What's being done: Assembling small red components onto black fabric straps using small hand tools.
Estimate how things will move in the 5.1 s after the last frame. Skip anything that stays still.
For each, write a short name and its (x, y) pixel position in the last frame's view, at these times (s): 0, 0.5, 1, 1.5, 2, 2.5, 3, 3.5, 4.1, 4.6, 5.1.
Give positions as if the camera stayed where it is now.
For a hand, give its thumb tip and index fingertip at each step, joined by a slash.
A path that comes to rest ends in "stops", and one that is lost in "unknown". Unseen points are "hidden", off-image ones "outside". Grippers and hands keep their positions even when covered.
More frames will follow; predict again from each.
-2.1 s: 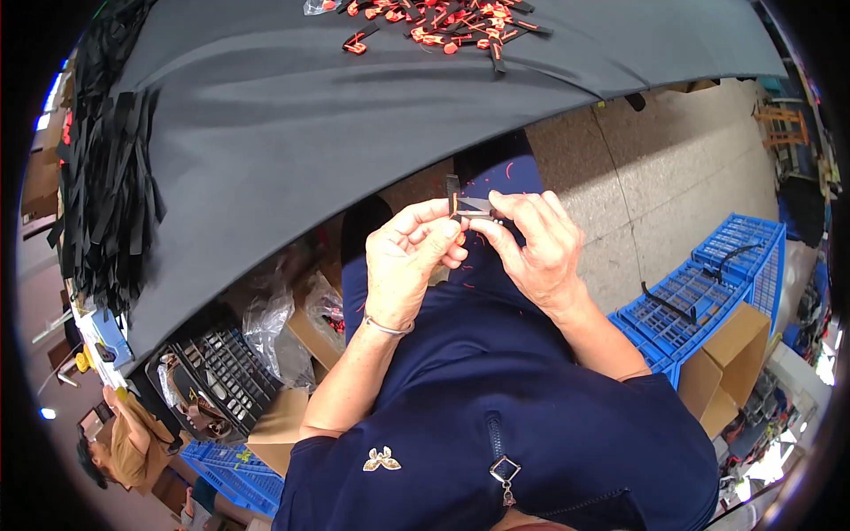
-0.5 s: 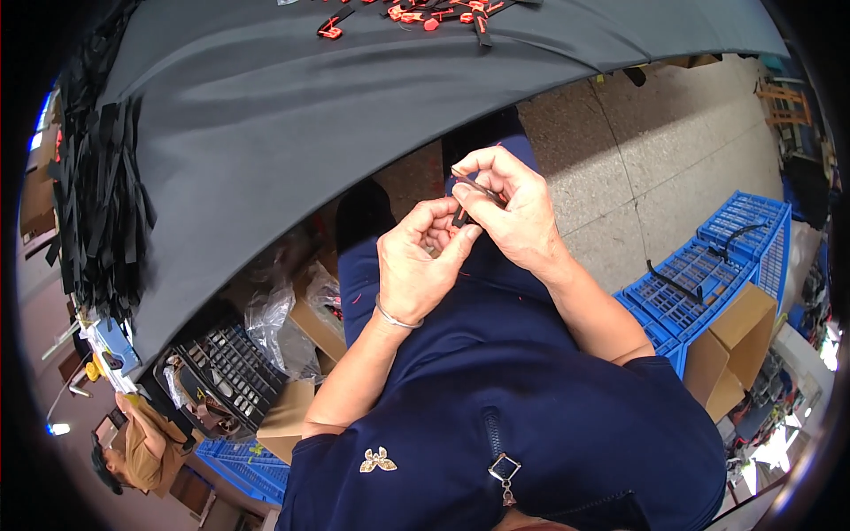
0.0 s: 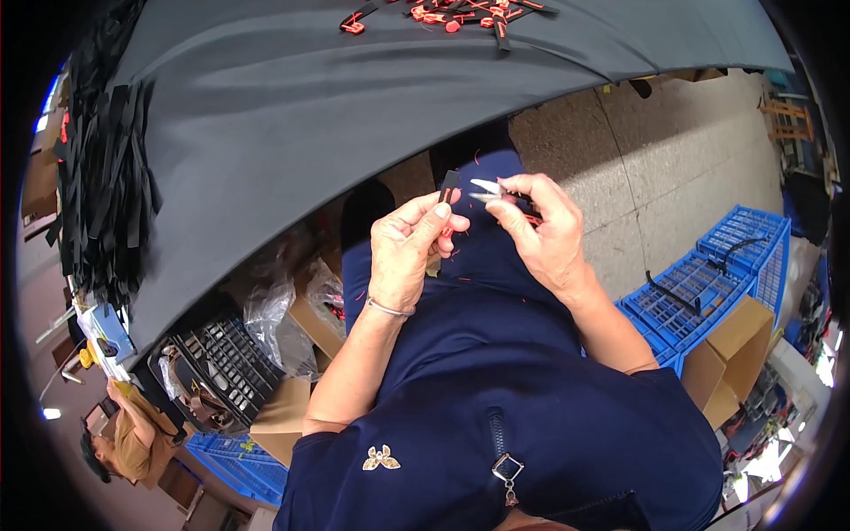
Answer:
metal thread snips: (502, 195) (486, 202) (487, 199) (467, 196) (500, 157) (496, 157) (489, 160) (494, 151) (499, 158) (489, 152) (493, 162)
black strap with red cord and pull: (446, 196) (450, 211) (452, 205) (441, 207) (317, 296) hidden hidden hidden hidden hidden hidden
black strap with red cord and pull: (356, 19) (356, 19) (356, 19) (356, 19) (356, 19) (356, 19) (356, 19) (356, 19) (349, 46) (454, 167) (454, 184)
left hand: (445, 205)/(453, 194) (447, 214)/(455, 202) (446, 210)/(459, 203) (437, 208)/(453, 204) (314, 291)/(319, 288) (376, 363)/(378, 358) (375, 379)/(385, 386) (318, 264)/(326, 288) (349, 42)/(339, 45) (448, 153)/(454, 158) (448, 189)/(456, 182)
right hand: (495, 201)/(504, 175) (481, 211)/(493, 196) (486, 207)/(499, 195) (464, 199)/(479, 191) (491, 162)/(501, 150) (484, 162)/(496, 151) (475, 161)/(494, 153) (479, 159)/(500, 148) (483, 167)/(503, 152) (458, 146)/(464, 143) (465, 167)/(471, 146)

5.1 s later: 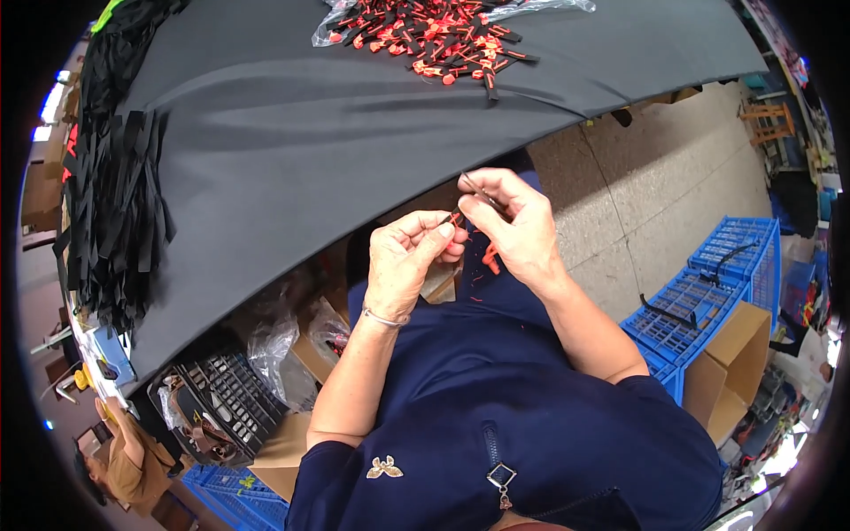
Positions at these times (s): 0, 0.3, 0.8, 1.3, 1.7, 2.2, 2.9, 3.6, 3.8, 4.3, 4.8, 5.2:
metal thread snips: (487, 199) (492, 214) (496, 214) (492, 216) (490, 216) (511, 211) (501, 210) (495, 205) (496, 210) (492, 217) (492, 209) (506, 200)
black strap with red cord and pull: (454, 220) (457, 214) (462, 220) (458, 220) (460, 223) (461, 221) (473, 223) (466, 215) (465, 215) (465, 216) (456, 219) (334, 336)
left hand: (450, 225)/(456, 218) (446, 222)/(454, 216) (456, 225)/(461, 218) (455, 226)/(460, 219) (455, 226)/(463, 225) (458, 227)/(460, 215) (464, 225)/(472, 214) (466, 224)/(462, 216) (464, 226)/(465, 220) (463, 226)/(466, 221) (454, 230)/(455, 226) (327, 321)/(326, 318)
right hand: (464, 204)/(468, 186) (482, 227)/(501, 204) (489, 217)/(502, 210) (489, 225)/(503, 210) (485, 227)/(500, 209) (486, 213)/(494, 203) (479, 214)/(480, 221) (487, 218)/(504, 195) (490, 221)/(505, 201) (488, 227)/(502, 211) (485, 218)/(500, 209) (496, 204)/(501, 194)

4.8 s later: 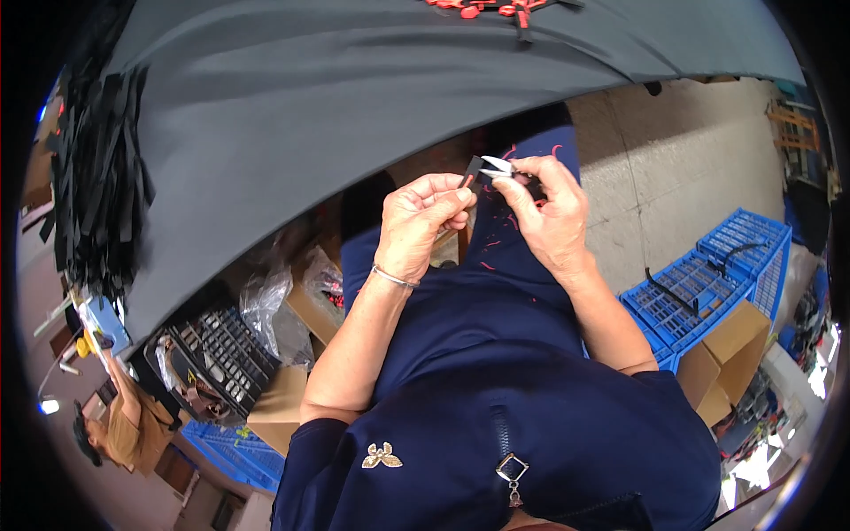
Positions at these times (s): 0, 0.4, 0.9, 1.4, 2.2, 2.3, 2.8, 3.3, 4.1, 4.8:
metal thread snips: (511, 170) (527, 160) (513, 155) (522, 139) (521, 149) (521, 150) (525, 191) (528, 190) (522, 187) (519, 180)
black strap with red cord and pull: (467, 178) (327, 292) hidden hidden hidden hidden hidden hidden hidden hidden
black strap with red cord and pull: hidden hidden hidden hidden (411, 8) (412, 8) (472, 164) (476, 190) (482, 187) (477, 178)
left hand: (464, 191)/(466, 185) (320, 276)/(319, 272) (305, 320)/(303, 317) (382, 190)/(388, 172) (423, 6)/(413, 3) (416, 12)/(403, 9) (459, 182)/(463, 164) (455, 204)/(477, 185) (473, 203)/(486, 185) (473, 192)/(484, 187)
right hand: (502, 180)/(520, 171) (514, 163)/(522, 153) (501, 158)/(510, 147) (520, 146)/(524, 138) unknown

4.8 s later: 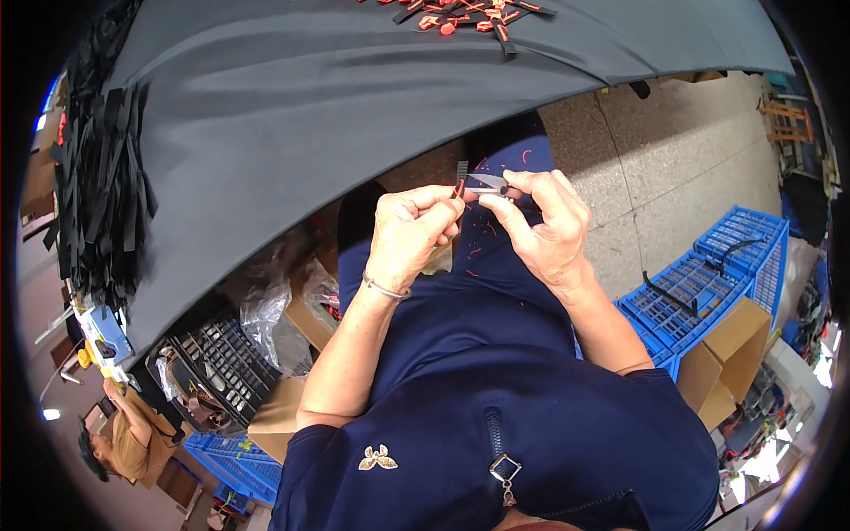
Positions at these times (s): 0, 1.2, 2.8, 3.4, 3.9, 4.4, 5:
metal thread snips: (499, 186) (495, 189) (477, 200) (468, 209) (469, 207) (472, 198) (486, 204)
black strap with red cord and pull: (460, 186) (492, 200) (437, 213) (432, 212) (439, 210) (436, 224) (443, 210)
left hand: (456, 200)/(467, 195) (479, 214)/(480, 199) (425, 219)/(434, 215) (422, 218)/(431, 214) (427, 219)/(436, 211) (445, 223)/(436, 211) (434, 218)/(446, 215)
right hand: (492, 199)/(512, 180) (497, 208)/(500, 198) (462, 214)/(478, 189) (463, 221)/(476, 200) (467, 213)/(478, 199) (441, 203)/(461, 223) (476, 215)/(493, 199)

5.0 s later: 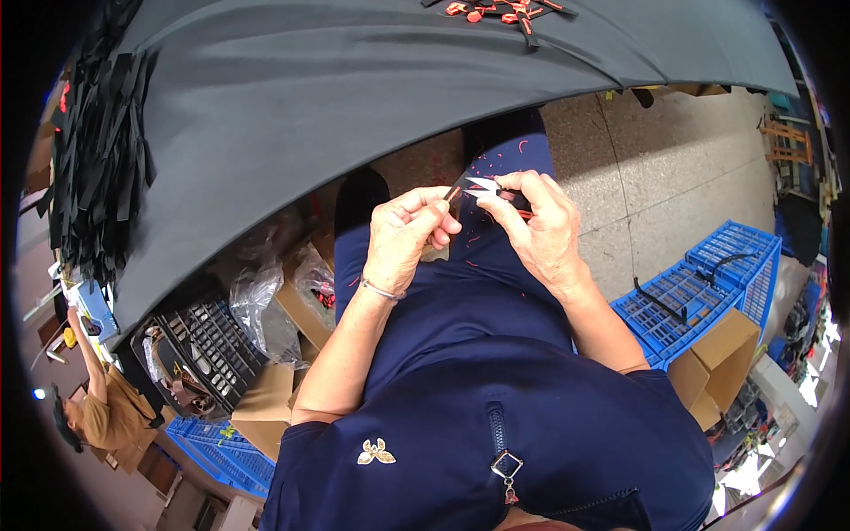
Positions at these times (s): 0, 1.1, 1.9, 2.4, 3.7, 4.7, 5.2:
metal thread snips: (497, 190) (489, 159) (495, 148) (494, 150) (492, 153) (498, 161) (497, 164)
black strap with red cord and pull: (453, 194) (312, 319) hidden hidden hidden hidden hidden
left hand: (444, 201)/(455, 199) (307, 321)/(311, 319) (319, 211)/(321, 196) (465, 15)/(464, 3) (444, 170)/(449, 146) (448, 178)/(457, 157) (453, 183)/(459, 155)
right hand: (486, 200)/(504, 186) (477, 164)/(488, 153) (482, 153)/(494, 150) (477, 151)/(497, 147) (478, 165)/(504, 144) (488, 171)/(509, 157) (488, 173)/(510, 164)

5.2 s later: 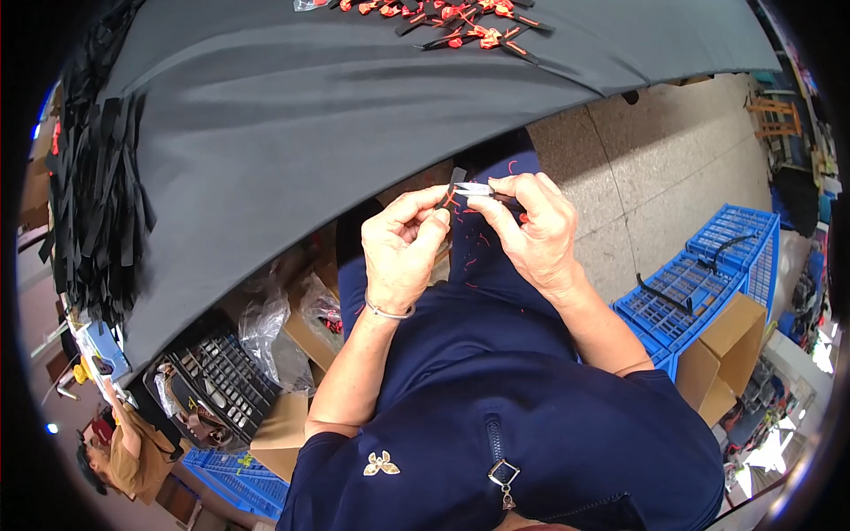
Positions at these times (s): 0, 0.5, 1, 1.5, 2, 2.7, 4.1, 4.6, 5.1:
metal thread snips: (486, 191) (491, 190) (500, 190) (491, 198) (503, 189) (511, 185) (493, 194) (490, 199) (502, 193)
black strap with red cord and pull: (450, 192) (455, 193) (463, 200) (458, 202) (462, 208) (471, 202) (454, 197) stops
left hand: (445, 214)/(449, 186) (450, 212)/(456, 187) (455, 215)/(461, 197) (449, 216)/(460, 202) (457, 218)/(460, 205) (465, 216)/(461, 206) (444, 209)/(447, 200) stops

